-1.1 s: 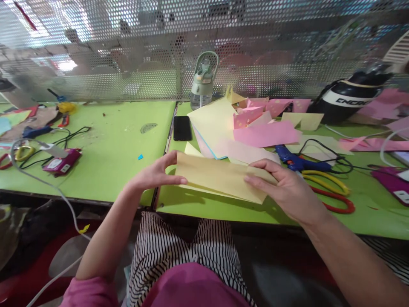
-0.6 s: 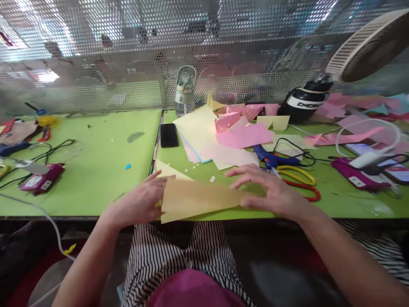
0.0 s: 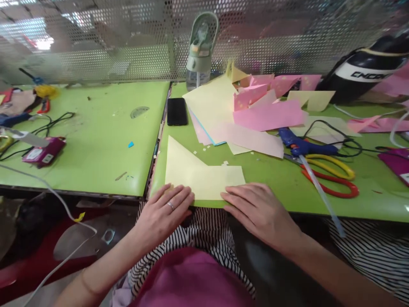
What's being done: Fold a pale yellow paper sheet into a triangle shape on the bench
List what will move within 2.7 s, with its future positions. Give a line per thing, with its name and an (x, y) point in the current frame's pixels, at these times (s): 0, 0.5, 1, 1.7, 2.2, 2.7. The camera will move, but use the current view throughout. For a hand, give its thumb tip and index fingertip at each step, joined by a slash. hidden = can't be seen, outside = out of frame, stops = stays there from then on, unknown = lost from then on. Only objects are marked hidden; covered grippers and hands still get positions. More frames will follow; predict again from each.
left hand: (188, 210)/(196, 197) (208, 216)/(208, 199) (208, 215)/(208, 199) (210, 219)/(208, 200) (183, 217)/(179, 199) (186, 226)/(181, 201)
right hand: (230, 201)/(224, 195) (213, 195)/(216, 201) (238, 196)/(241, 202) (223, 196)/(226, 201) stops

